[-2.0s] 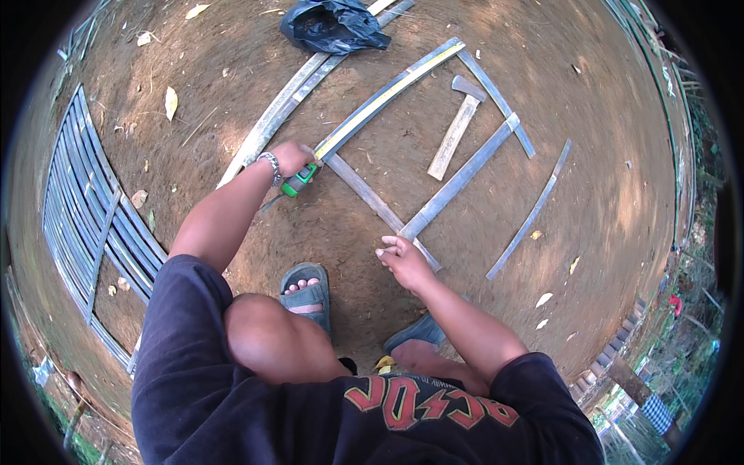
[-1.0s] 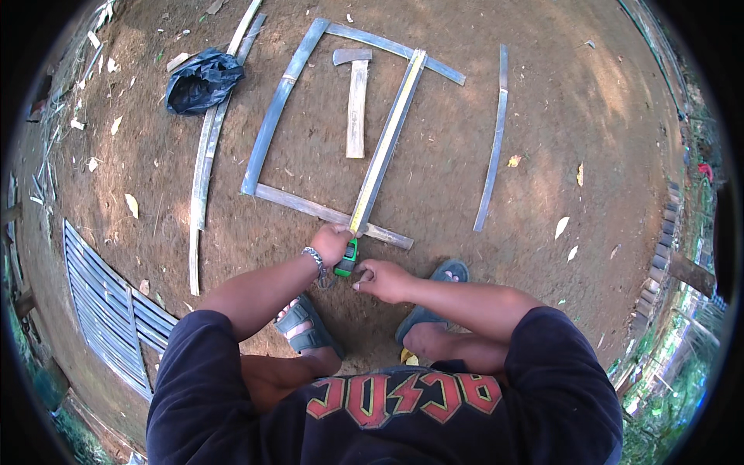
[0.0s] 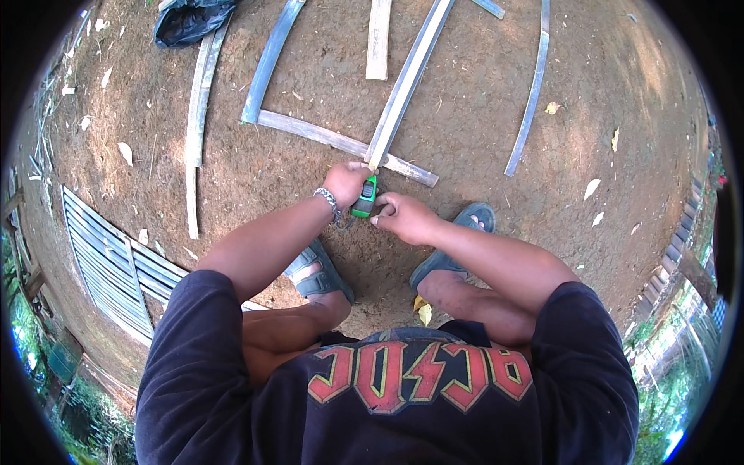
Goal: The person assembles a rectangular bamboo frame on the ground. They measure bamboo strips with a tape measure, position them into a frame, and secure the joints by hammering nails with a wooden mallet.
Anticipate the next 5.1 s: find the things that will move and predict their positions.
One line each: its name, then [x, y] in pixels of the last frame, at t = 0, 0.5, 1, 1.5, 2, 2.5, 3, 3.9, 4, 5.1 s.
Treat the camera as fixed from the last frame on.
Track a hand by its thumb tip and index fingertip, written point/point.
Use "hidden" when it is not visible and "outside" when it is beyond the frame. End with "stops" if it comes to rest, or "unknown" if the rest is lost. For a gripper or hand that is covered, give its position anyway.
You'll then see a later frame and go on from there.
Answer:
right hand: [373, 223]/[379, 208] [376, 214]/[380, 199] [397, 176]/[389, 144] [394, 171]/[375, 139] [394, 172]/[375, 140] [394, 168]/[375, 139] [394, 167]/[375, 139] [396, 164]/[373, 139] [396, 164]/[373, 139] [397, 168]/[381, 130]

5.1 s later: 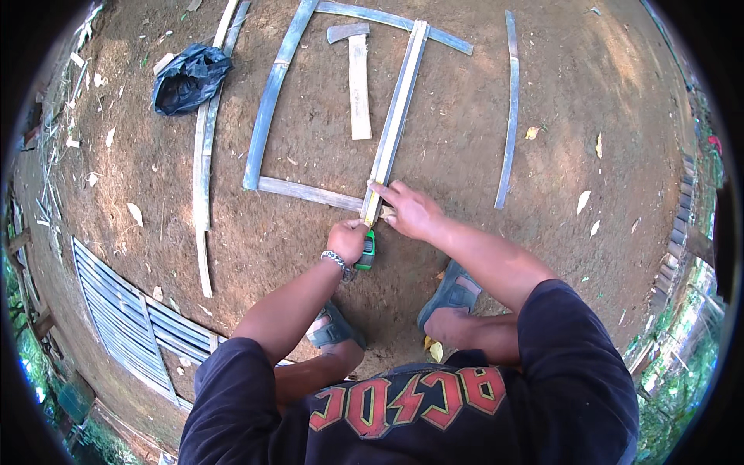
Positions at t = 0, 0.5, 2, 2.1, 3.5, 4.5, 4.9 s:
green tape measure with yellow blade: [365, 250] [366, 250] [369, 250] [369, 250] [372, 252] [378, 249] [380, 245]

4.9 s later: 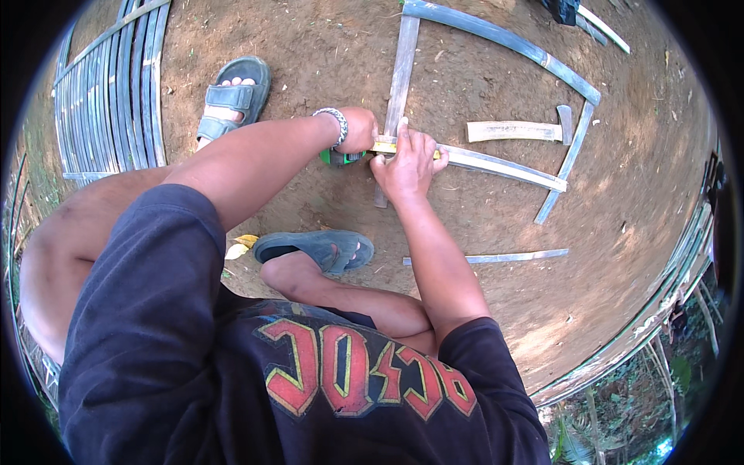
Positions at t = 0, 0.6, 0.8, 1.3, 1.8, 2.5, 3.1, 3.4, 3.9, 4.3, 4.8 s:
green tape measure with yellow blade: [343, 157] [342, 156] [342, 156] [342, 156] [341, 156] [341, 155] [335, 153] [333, 150] [331, 148] [350, 184] [381, 215]
left hand: [368, 144]/[362, 147] [368, 144]/[364, 146] [368, 144]/[364, 147] [367, 143]/[363, 145] [367, 145]/[363, 147] [367, 142]/[360, 145] [363, 141]/[355, 146] [361, 141]/[355, 144] [361, 142]/[356, 146] [378, 169]/[373, 177] [387, 191]/[391, 197]
right hand: [379, 160]/[402, 126] [380, 159]/[403, 126] [380, 158]/[403, 125] [380, 159]/[403, 125] [379, 160]/[403, 126] [395, 168]/[416, 135] [396, 183]/[412, 163] [390, 187]/[403, 171] [384, 183]/[394, 171] [378, 194]/[396, 178] [369, 223]/[399, 190]

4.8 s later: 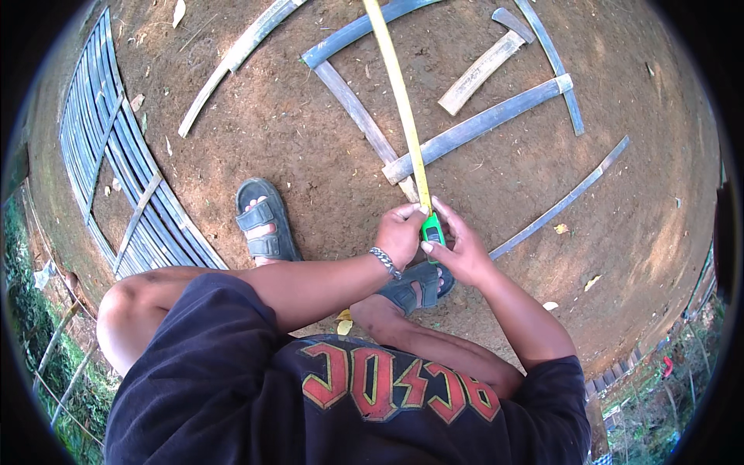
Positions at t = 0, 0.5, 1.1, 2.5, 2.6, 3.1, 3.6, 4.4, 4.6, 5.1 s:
green tape measure with yellow blade: [432, 232] [445, 246] [458, 253] stops
left hand: [424, 209]/[432, 211] [426, 218]/[422, 225] [336, 110]/[336, 103] [311, 61]/[303, 43] [311, 62]/[303, 43] [317, 78]/[313, 66] [390, 186]/[381, 158] [389, 183]/[383, 164] [390, 184]/[384, 164] unknown
right hand: [424, 246]/[434, 200] [440, 256]/[444, 229] [453, 261]/[454, 239] [452, 262]/[455, 239] [453, 262]/[455, 239] [451, 261]/[453, 238] [451, 262]/[452, 239] stops

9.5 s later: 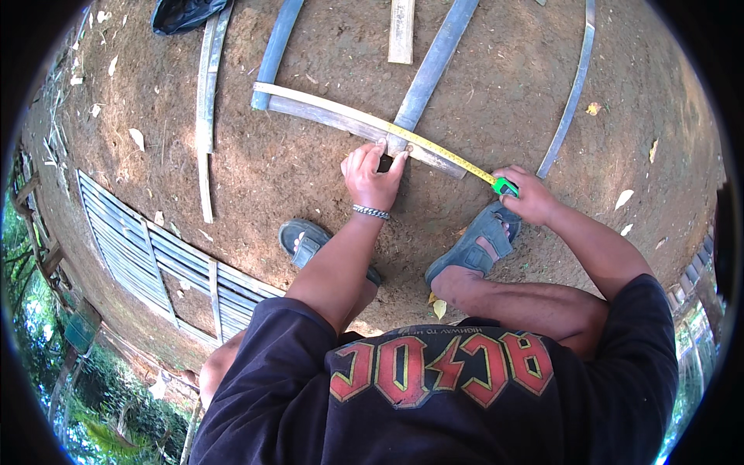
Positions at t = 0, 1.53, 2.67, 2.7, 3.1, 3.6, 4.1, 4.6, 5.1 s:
green tape measure with yellow blade: hidden [505, 188] [504, 187] [505, 188] [504, 180] [558, 140] [562, 115] [544, 93] [544, 93]
hatchet with wooden handle: [401, 27] [401, 27] [401, 27] [401, 27] [401, 27] [401, 27] [401, 27] [401, 27] [380, 1]

